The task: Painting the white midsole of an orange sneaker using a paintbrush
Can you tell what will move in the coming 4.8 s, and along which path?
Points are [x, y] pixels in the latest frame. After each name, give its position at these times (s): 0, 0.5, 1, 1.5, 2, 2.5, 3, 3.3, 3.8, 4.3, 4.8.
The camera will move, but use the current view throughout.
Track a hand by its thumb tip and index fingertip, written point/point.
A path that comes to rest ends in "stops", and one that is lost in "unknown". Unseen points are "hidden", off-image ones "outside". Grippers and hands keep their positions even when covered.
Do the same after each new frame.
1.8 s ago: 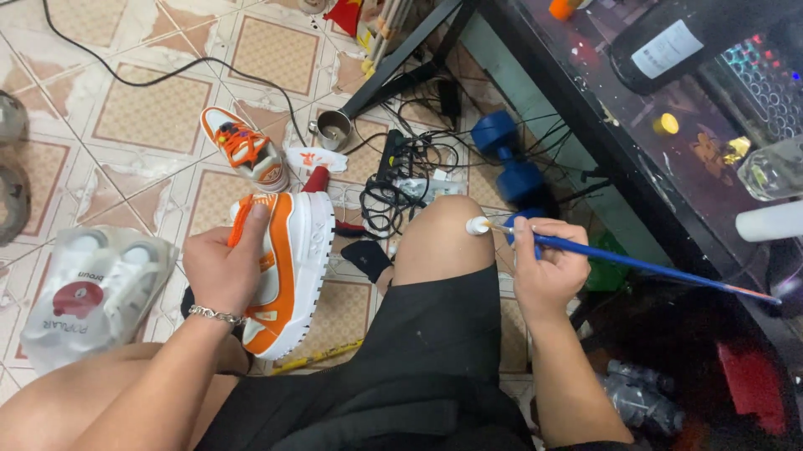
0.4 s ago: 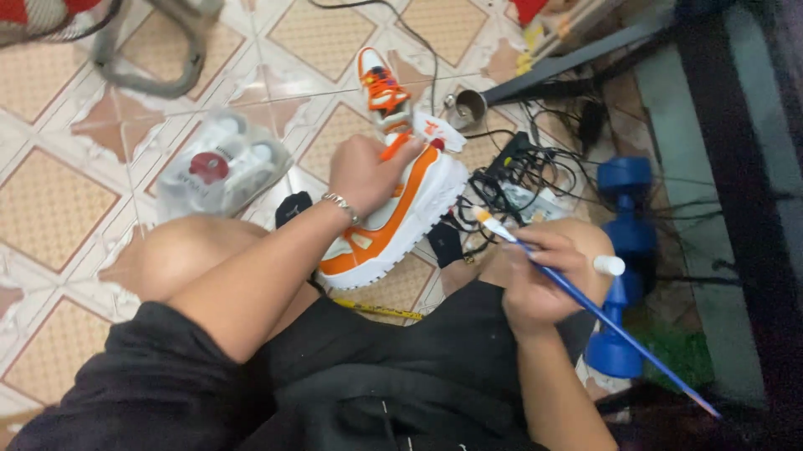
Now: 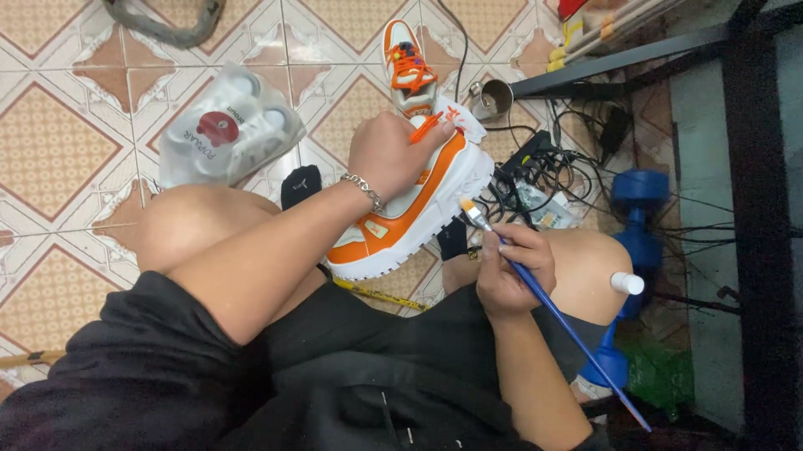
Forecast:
blue paintbrush: [555, 312] [540, 309] [543, 319] [538, 319] [512, 321] [507, 322] [532, 316] [530, 320] [533, 320] [524, 324] [530, 316]
left hand: [446, 124]/[412, 167] [447, 123]/[414, 168] [447, 122]/[414, 169] [448, 121]/[414, 169] [453, 127]/[419, 171] [453, 132]/[418, 171] [455, 136]/[419, 170] stops
right hand: [489, 225]/[500, 254] [477, 222]/[486, 250] [478, 225]/[487, 253] [472, 228]/[478, 252] [465, 230]/[468, 247] [456, 237]/[459, 250] [469, 222]/[473, 245] [468, 227]/[473, 247] [477, 222]/[480, 244] stops

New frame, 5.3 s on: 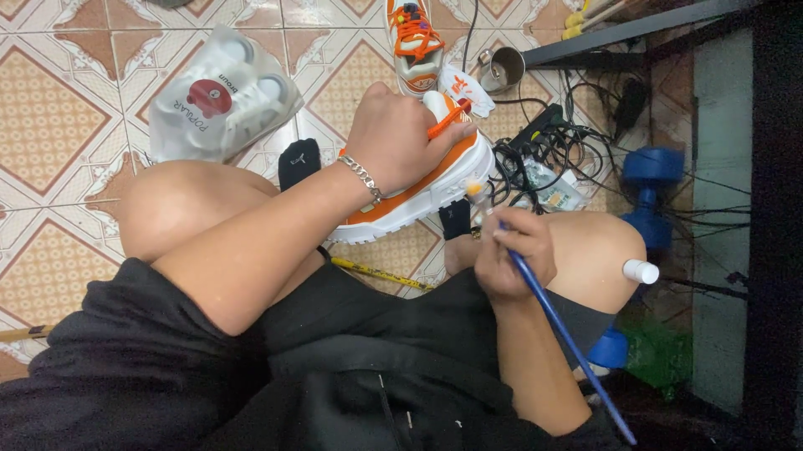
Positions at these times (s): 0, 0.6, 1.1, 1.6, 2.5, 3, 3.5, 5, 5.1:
blue paintbrush: [550, 311] [552, 305] [555, 306] [554, 306] [546, 311] [556, 320] [566, 310] stops
left hand: [467, 124]/[423, 151] [467, 130]/[424, 151] [465, 130]/[424, 150] [465, 129]/[421, 151] [464, 125]/[418, 156] [463, 131]/[418, 155] [460, 136]/[418, 157] [450, 118]/[402, 158] [447, 112]/[399, 150]
right hand: [488, 209]/[493, 238] [503, 198]/[502, 228] [484, 204]/[487, 235] [486, 204]/[490, 234] [478, 208]/[483, 239] [492, 214]/[493, 239] [507, 210]/[507, 237] [527, 213]/[526, 242] [523, 221]/[527, 250]

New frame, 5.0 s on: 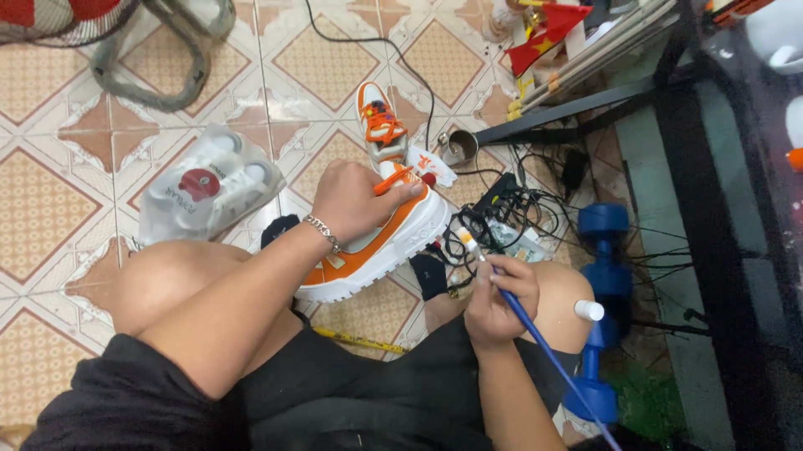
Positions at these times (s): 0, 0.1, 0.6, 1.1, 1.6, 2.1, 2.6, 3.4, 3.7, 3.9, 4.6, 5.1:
orange and white sneaker: [380, 241] [383, 237] [395, 202] [370, 185] [366, 214] [369, 222] [381, 229] [376, 234] [377, 236] [376, 236] stops
blue paintbrush: [538, 340] [535, 341] [632, 370] [754, 410] [721, 399] [721, 395] [710, 411] [511, 361] [497, 365] [520, 357] [472, 361] [446, 375]
left hand: [413, 184]/[375, 219] [410, 179]/[372, 213] [363, 148]/[371, 180] [331, 152]/[339, 186] [364, 178]/[345, 191] [376, 186]/[352, 199] [390, 191]/[358, 216] [404, 185]/[364, 219] [404, 186]/[364, 220] [405, 190]/[378, 213] [405, 186]/[374, 212] [402, 183]/[373, 211]
right hand: [486, 258]/[489, 283] [484, 265]/[491, 291] [592, 324]/[622, 342] [656, 326]/[677, 338] [627, 313]/[633, 325] [627, 310]/[632, 324] [641, 334]/[663, 347] [444, 301]/[463, 315] [432, 312]/[448, 323] [458, 288]/[469, 316] [421, 292]/[429, 310] [394, 305]/[399, 318]

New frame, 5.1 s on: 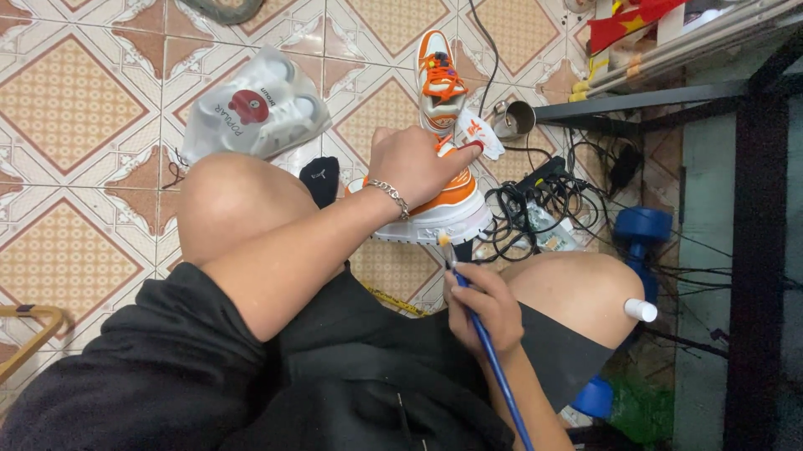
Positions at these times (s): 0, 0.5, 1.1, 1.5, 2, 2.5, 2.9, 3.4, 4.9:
blue paintbrush: [491, 355] [496, 351] [506, 343] [507, 348] [491, 353] [515, 353] [526, 353] [531, 346] [529, 354]
right hand: [445, 275]/[450, 289] [468, 269]/[466, 279] [468, 259]/[470, 271] [473, 264]/[473, 280] [455, 266]/[456, 274] [480, 263]/[474, 280] [468, 270]/[474, 292] [494, 261]/[492, 288] [474, 269]/[478, 294]

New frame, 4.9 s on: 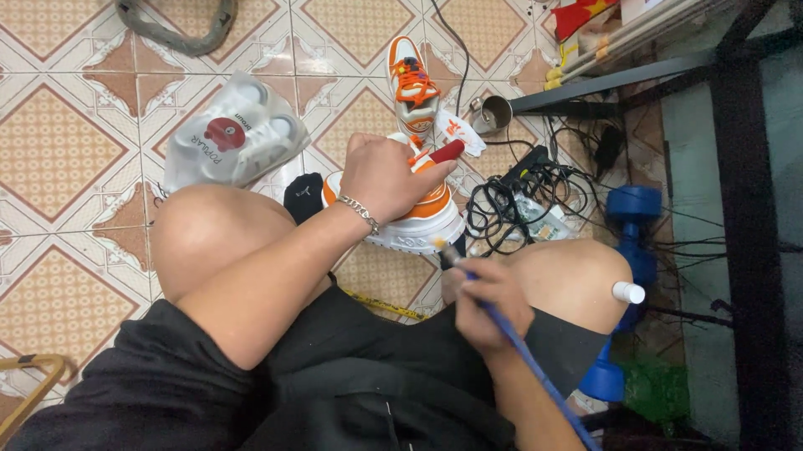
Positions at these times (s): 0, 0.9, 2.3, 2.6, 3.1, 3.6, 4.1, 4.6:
orange and white sneaker: [405, 204] [405, 204] [401, 215] [400, 220] [398, 216] [400, 217] [418, 212] [420, 215]
blue paintbrush: [518, 347] [526, 355] [785, 403] [778, 406] [766, 405] [770, 424] [595, 365] [567, 351]
left hand: [450, 167]/[409, 178] [449, 165]/[407, 179] [426, 185]/[390, 199] [423, 186]/[387, 208] [420, 182]/[379, 208] [418, 184]/[383, 202] [447, 173]/[407, 195] [453, 180]/[409, 202]
right hand: [456, 269]/[463, 293] [452, 284]/[466, 305] [695, 318]/[720, 340] [667, 306]/[681, 327] [657, 301]/[668, 323] [682, 319]/[693, 343] [505, 298]/[533, 306] [493, 285]/[519, 299]

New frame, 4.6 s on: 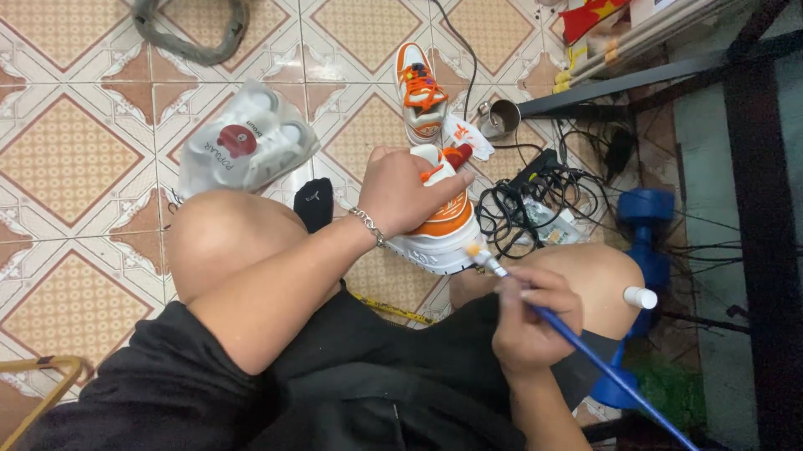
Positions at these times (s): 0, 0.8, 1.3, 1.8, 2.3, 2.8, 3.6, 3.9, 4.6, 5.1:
blue paintbrush: [583, 348] [552, 358] [564, 358] [580, 352] [589, 357] [555, 362] [593, 358] [562, 370] [594, 361] [564, 376]
left hand: [466, 178]/[422, 200] [465, 184]/[425, 194] [464, 187]/[424, 197] [468, 183]/[426, 201] [470, 186]/[439, 201] stops
right hand: [507, 282]/[533, 296] [482, 285]/[502, 296] [491, 287]/[516, 301] [503, 279]/[528, 293] [512, 268]/[527, 299] [482, 273]/[493, 300] [512, 252]/[517, 275] [466, 277]/[479, 296] [500, 258]/[512, 286] [477, 275]/[485, 297]

